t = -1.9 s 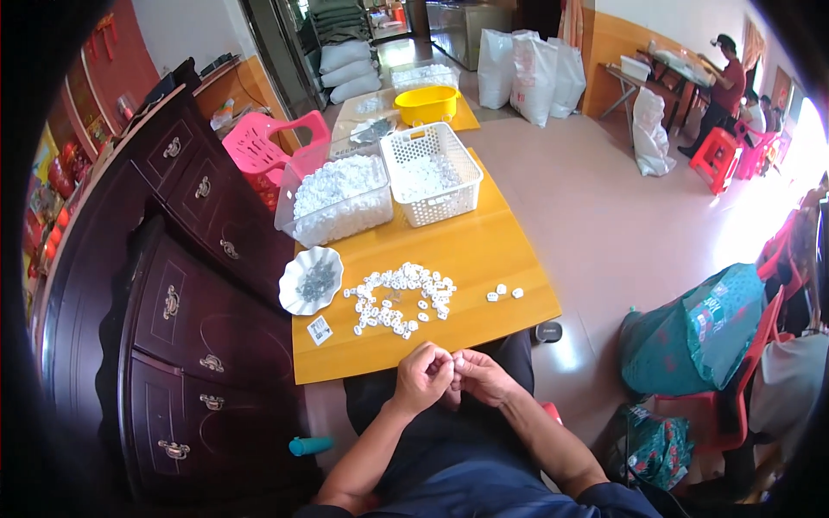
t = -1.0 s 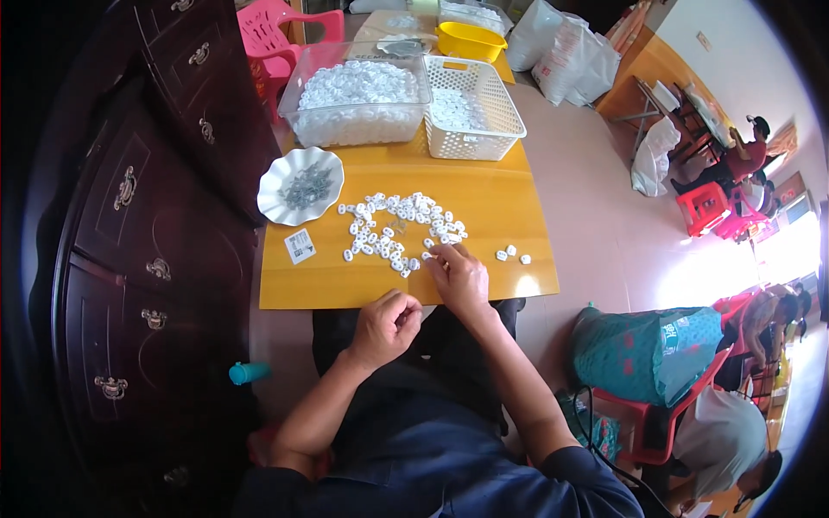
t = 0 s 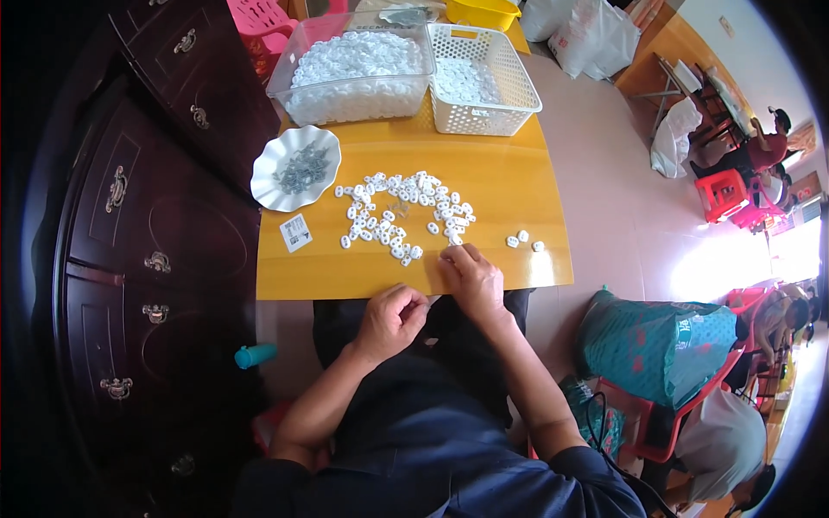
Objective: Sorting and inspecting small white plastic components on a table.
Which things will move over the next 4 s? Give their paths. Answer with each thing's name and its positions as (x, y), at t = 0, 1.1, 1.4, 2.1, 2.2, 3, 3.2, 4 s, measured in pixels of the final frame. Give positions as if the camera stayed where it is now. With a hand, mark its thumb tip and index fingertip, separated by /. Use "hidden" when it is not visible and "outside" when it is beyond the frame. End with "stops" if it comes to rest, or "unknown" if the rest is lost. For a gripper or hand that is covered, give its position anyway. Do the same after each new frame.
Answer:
small white plastic insert: hidden hidden hidden (466, 290) (466, 298) (456, 308) stops
tiny metal spring: (433, 299) (431, 300) (430, 300) (439, 300) (444, 305) (451, 307) stops
left hand: (423, 305)/(420, 307) (422, 308)/(418, 310) (422, 308)/(418, 310) (431, 305)/(430, 306) (438, 306)/(436, 305) (446, 305)/(444, 308) stops
right hand: (447, 260)/(451, 257) (460, 243)/(465, 241) (459, 241)/(463, 240) (470, 288)/(467, 291) (468, 298)/(465, 297) (459, 311)/(458, 305) stops

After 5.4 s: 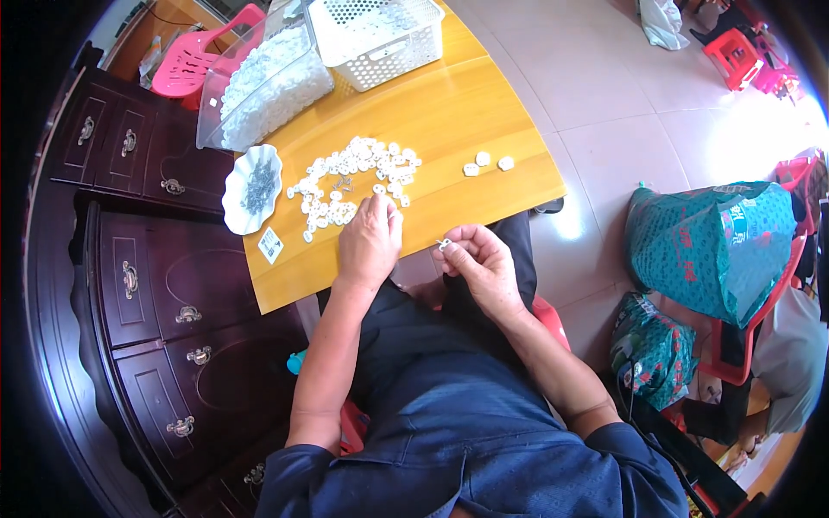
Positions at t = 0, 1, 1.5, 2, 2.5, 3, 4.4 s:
white oval plastic piece with two holes: hidden (425, 241) (424, 243) (427, 245) (427, 245) (428, 244) (441, 250)
left hand: (396, 213)/(388, 209) (425, 244)/(425, 237) (425, 250)/(426, 234) (425, 253)/(429, 235) (425, 253)/(429, 236) (426, 253)/(429, 234) (446, 257)/(445, 235)

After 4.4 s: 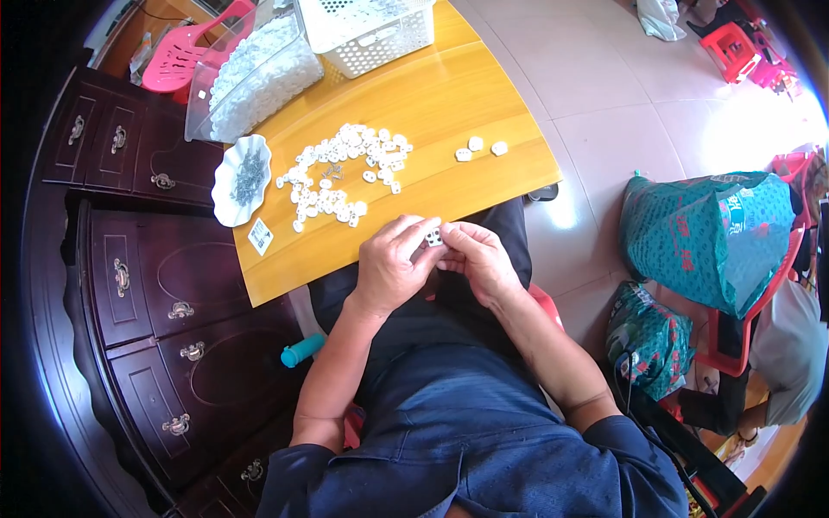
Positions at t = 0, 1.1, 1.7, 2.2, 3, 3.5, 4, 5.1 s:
white oval plastic piece with two holes: (433, 237) (438, 231) (452, 185) (463, 151) stops
left hand: (437, 245)/(436, 222) (438, 236)/(440, 219) (456, 160)/(454, 158) (352, 184)/(352, 175) (339, 177)/(337, 179) (344, 172)/(339, 174) (392, 213)/(386, 213) (382, 284)/(381, 283)
right hand: (448, 225)/(436, 233) (452, 221)/(442, 233) (472, 212)/(465, 221) (468, 213)/(463, 226) (459, 217)/(455, 231) (457, 217)/(454, 229) (441, 229)/(434, 241) (403, 234)/(411, 238)

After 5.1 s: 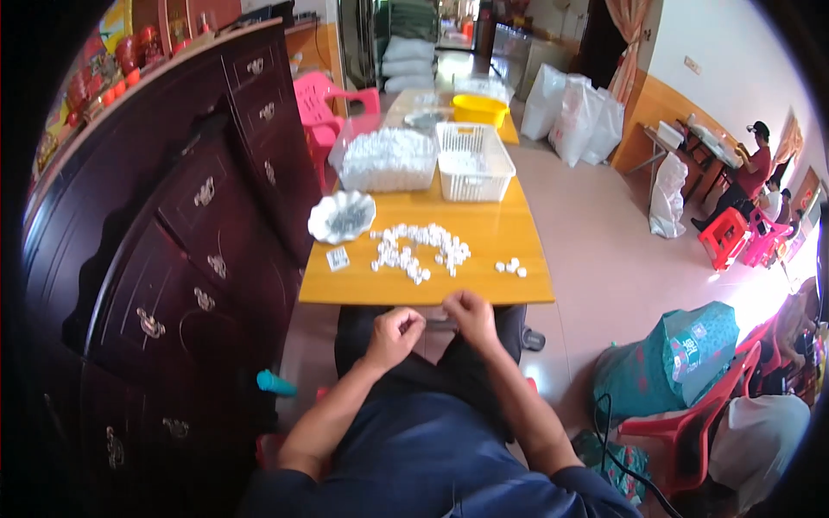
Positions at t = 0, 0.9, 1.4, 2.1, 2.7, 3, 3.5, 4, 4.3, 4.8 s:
small white plastic insert: (453, 272) hidden hidden (430, 311) (424, 330) (419, 334) (415, 338) (415, 330) stops
tiny metal spring: hidden hidden hidden (421, 324) (418, 329) (413, 332) (408, 337) (409, 330) stops
left hand: (421, 323)/(419, 323) (425, 333)/(423, 334) (425, 333)/(424, 333) (418, 324)/(418, 326) (418, 330)/(418, 333) (413, 333)/(414, 337) (410, 341)/(409, 345) (409, 330)/(408, 334) stops
right hand: (446, 300)/(448, 306) (451, 265)/(460, 265) (456, 266)/(465, 266) (431, 313)/(432, 315) (423, 332)/(425, 332) (418, 334)/(422, 334) (412, 337)/(415, 338) (414, 329)/(413, 331) (417, 327)/(414, 331) (421, 326)/(419, 331)

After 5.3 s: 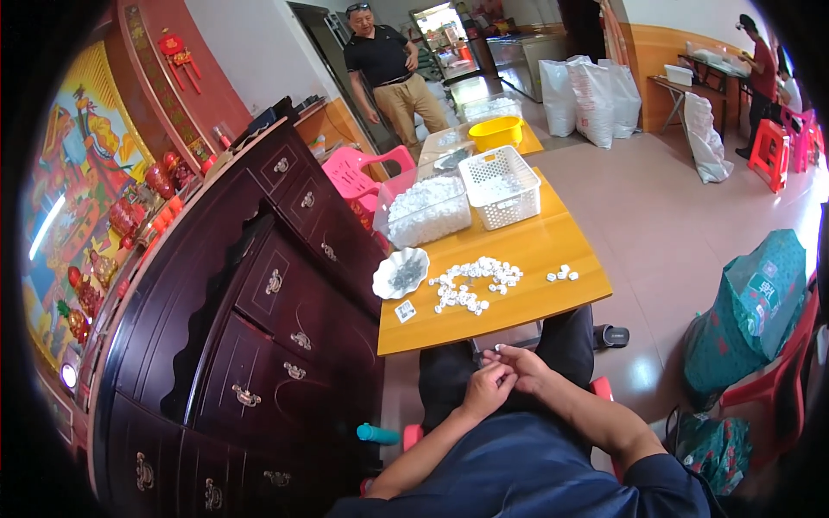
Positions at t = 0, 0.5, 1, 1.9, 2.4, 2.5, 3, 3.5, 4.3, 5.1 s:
small white plastic insert: (499, 348) (495, 352) (489, 362) (489, 358) (489, 357) (489, 357) (491, 357) (484, 356) (482, 361) (481, 363)
left hand: (514, 374)/(510, 372) (512, 382)/(511, 377) (510, 390)/(509, 387) (509, 381)/(509, 379) (510, 383)/(507, 380) (510, 383)/(507, 381) (511, 381)/(508, 380) (500, 373)/(499, 375) (475, 354)/(474, 356) (474, 358)/(474, 359)
right hand: (501, 346)/(492, 351) (497, 351)/(490, 354) (491, 361)/(481, 366) (492, 356)/(481, 361) (492, 357)/(481, 362) (492, 357)/(481, 363) (493, 355)/(482, 360) (489, 353)/(486, 356) (486, 356)/(483, 361) (486, 358)/(483, 363)

